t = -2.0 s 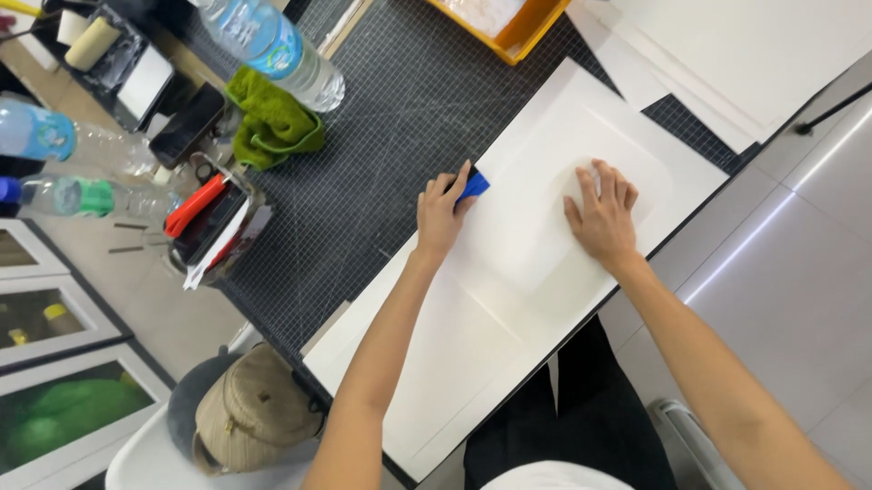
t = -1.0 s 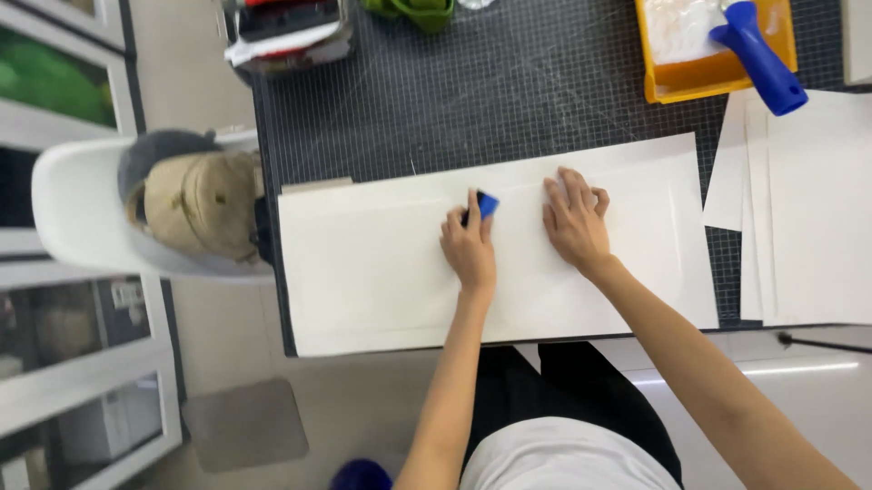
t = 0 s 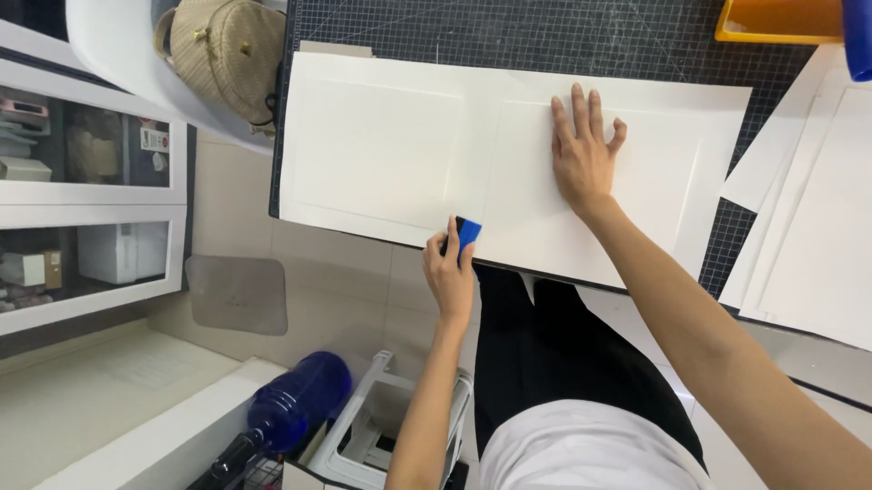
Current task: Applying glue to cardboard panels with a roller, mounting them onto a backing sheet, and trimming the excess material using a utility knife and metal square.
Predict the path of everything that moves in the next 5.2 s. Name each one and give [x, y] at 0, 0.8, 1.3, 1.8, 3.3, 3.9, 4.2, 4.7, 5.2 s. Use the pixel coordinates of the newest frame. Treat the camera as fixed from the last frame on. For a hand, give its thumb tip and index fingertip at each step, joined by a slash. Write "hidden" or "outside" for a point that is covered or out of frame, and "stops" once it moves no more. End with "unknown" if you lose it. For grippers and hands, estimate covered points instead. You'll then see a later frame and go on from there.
blue squeegee with black felt edge: [465, 235] [541, 170] [685, 196] [528, 199] [645, 164] [578, 240] [509, 211] [602, 242] [486, 235]
left hand: [470, 243]/[453, 220] [542, 187]/[532, 168] [533, 144]/[556, 94] [532, 146]/[555, 93] [523, 148]/[547, 96] [526, 142]/[549, 91] [522, 143]/[545, 90] stops
right hand: [559, 128]/[555, 99] [538, 158]/[543, 125] [673, 192]/[714, 190] [523, 206]/[538, 193] [626, 177]/[663, 166] [582, 231]/[612, 252] [497, 207]/[530, 212] [604, 235]/[639, 251] [484, 229]/[517, 244]

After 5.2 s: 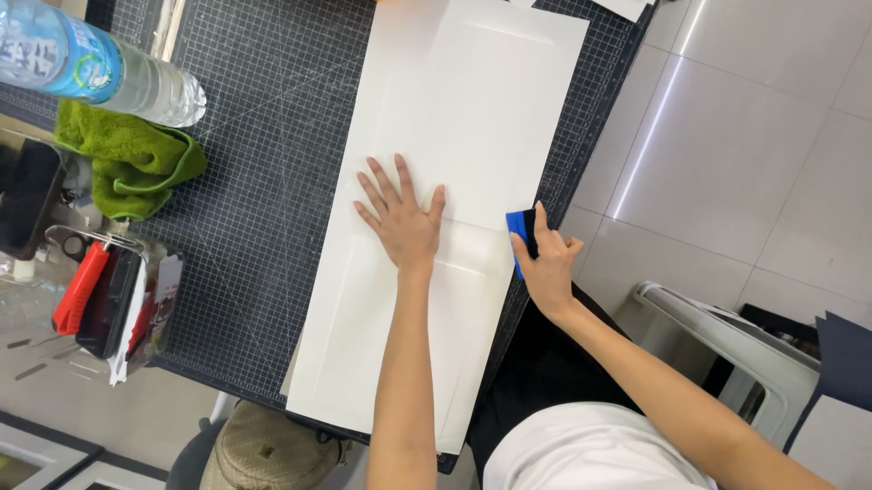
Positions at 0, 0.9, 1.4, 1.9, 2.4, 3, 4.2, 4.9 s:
blue squeegee with black felt edge: [522, 237] [473, 202] [464, 162] [437, 39] [407, 79] [492, 219] [390, 210] [418, 2]
left hand: [442, 187]/[399, 157] [429, 186]/[401, 157] [404, 190]/[380, 162] [372, 209]/[322, 196] [368, 207]/[318, 200] [349, 241]/[306, 251] [358, 224]/[318, 224] [362, 219]/[321, 216]
right hand: [515, 238]/[538, 207] [475, 205]/[456, 190] [480, 166]/[462, 158] [458, 44]/[447, 40] [417, 80]/[396, 68] [497, 214]/[486, 237] [406, 207]/[385, 209] [414, 14]/outside

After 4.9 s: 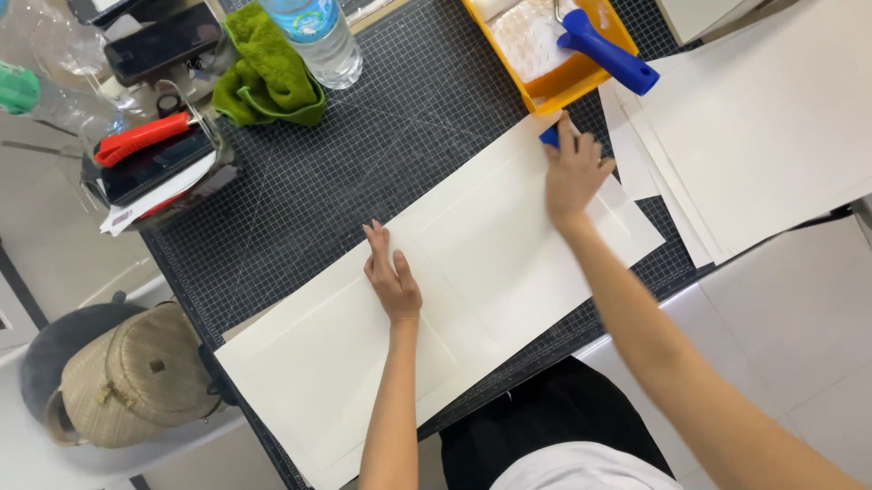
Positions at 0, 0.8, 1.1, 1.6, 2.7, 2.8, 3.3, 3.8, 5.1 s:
blue squeegee with black felt edge: [553, 136] [557, 247] [490, 302] [587, 225] [583, 243] [545, 194] [558, 148] [524, 139] [615, 224]
left hand: [396, 252]/[366, 225] [396, 252]/[374, 224] [401, 248]/[376, 220] [419, 248]/[393, 218] [458, 254]/[448, 222] [459, 255]/[448, 221] [426, 250]/[408, 217] [414, 253]/[392, 216] [423, 248]/[405, 216]
right hand: [544, 141]/[564, 116] [576, 262]/[563, 245] [487, 312]/[480, 291] [591, 226]/[581, 214] [589, 242]/[576, 236] [553, 189]/[542, 186] [551, 151]/[560, 125] [522, 145]/[530, 130] [612, 228]/[624, 206]

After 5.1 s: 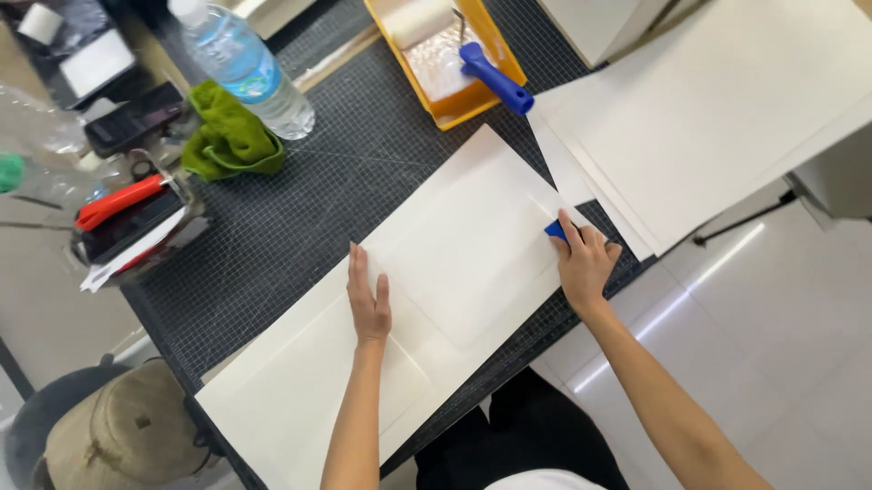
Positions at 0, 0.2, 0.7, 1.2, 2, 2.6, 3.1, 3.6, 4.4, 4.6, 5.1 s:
blue squeegee with black felt edge: [559, 230] [629, 196] [652, 202] stops
white backing sheet with two cardboard panels: [409, 320] [412, 313] [420, 308] [247, 364] [293, 337] [315, 354] stops
L-shaped metal square: hidden hidden hidden hidden outside outside outside [470, 122] [435, 207] [438, 202] [427, 212]
left hand: [381, 273]/[362, 247] [355, 270]/[350, 256] [301, 310]/[301, 314] outside [420, 242]/[402, 214] unknown
right hand: [555, 234]/[561, 212] [625, 197]/[639, 178] [523, 189]/[548, 172] [462, 154]/[455, 148] outside outside outside [593, 294]/[594, 274] [553, 329]/[536, 292] [557, 328]/[539, 289] [139, 221]/[120, 208]

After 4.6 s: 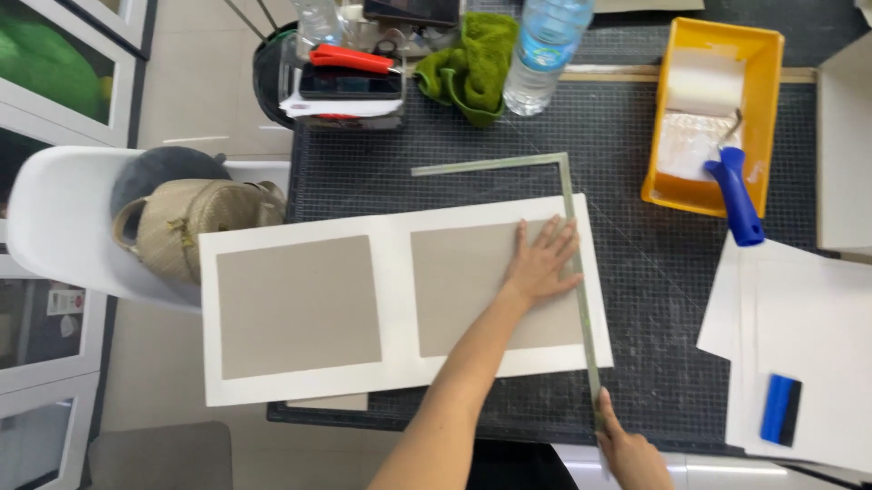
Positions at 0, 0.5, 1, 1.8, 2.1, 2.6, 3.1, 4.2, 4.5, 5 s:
red utility knife: [352, 59] [352, 59] [354, 60] [646, 307] [622, 290] [627, 321] [596, 219] [586, 218] stops
left hand: [582, 277]/[579, 235] [541, 217]/[537, 175] [533, 264]/[532, 210] [576, 308]/[568, 229] [576, 312]/[568, 231] [578, 312]/[569, 231] [562, 295]/[569, 234] [574, 313]/[570, 235] stops
right hand: [596, 435]/[604, 391] [362, 92]/[357, 71] [356, 83]/[348, 33] [655, 312]/[640, 311] [622, 302]/[607, 291] [656, 300]/[606, 333] [592, 236]/[598, 207] [588, 238]/[583, 211] stops

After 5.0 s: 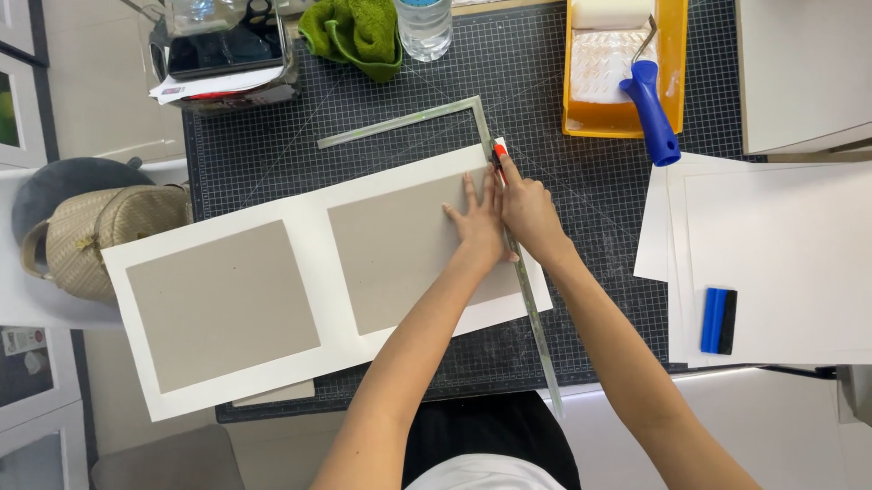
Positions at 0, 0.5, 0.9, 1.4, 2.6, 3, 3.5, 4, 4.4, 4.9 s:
white backing sheet with two cardboard panels: [323, 275] [323, 275] [323, 275] [323, 275] [323, 275] [323, 275] [336, 271] [399, 256] stops
L-shaped metal square: [505, 207] [505, 207] [505, 207] [505, 207] [505, 207] [502, 198] [505, 181] [411, 211] [412, 215] [397, 215]
red utility knife: [503, 165] [504, 166] [517, 171] [501, 159] [568, 270] [525, 318] [570, 315] [467, 329] [459, 333] [429, 344]
narrow white paper strip: hidden hidden hidden hidden [541, 238] [591, 311] stops
left hand: [515, 264]/[499, 184] [515, 263]/[498, 184] [506, 259]/[499, 185] [514, 264]/[499, 185] [515, 262]/[485, 190] [401, 370]/[379, 352] [382, 295]/[363, 280] [420, 283]/[407, 253] [390, 287]/[381, 249] [259, 296]/[198, 273]
right hand: [509, 187]/[502, 157] [509, 189]/[503, 161] [513, 186]/[517, 154] [506, 180]/[498, 149] [568, 292]/[560, 257] [541, 346]/[543, 343] [551, 347]/[562, 350] [452, 358]/[465, 343] [439, 360]/[456, 348] [423, 364]/[435, 353]

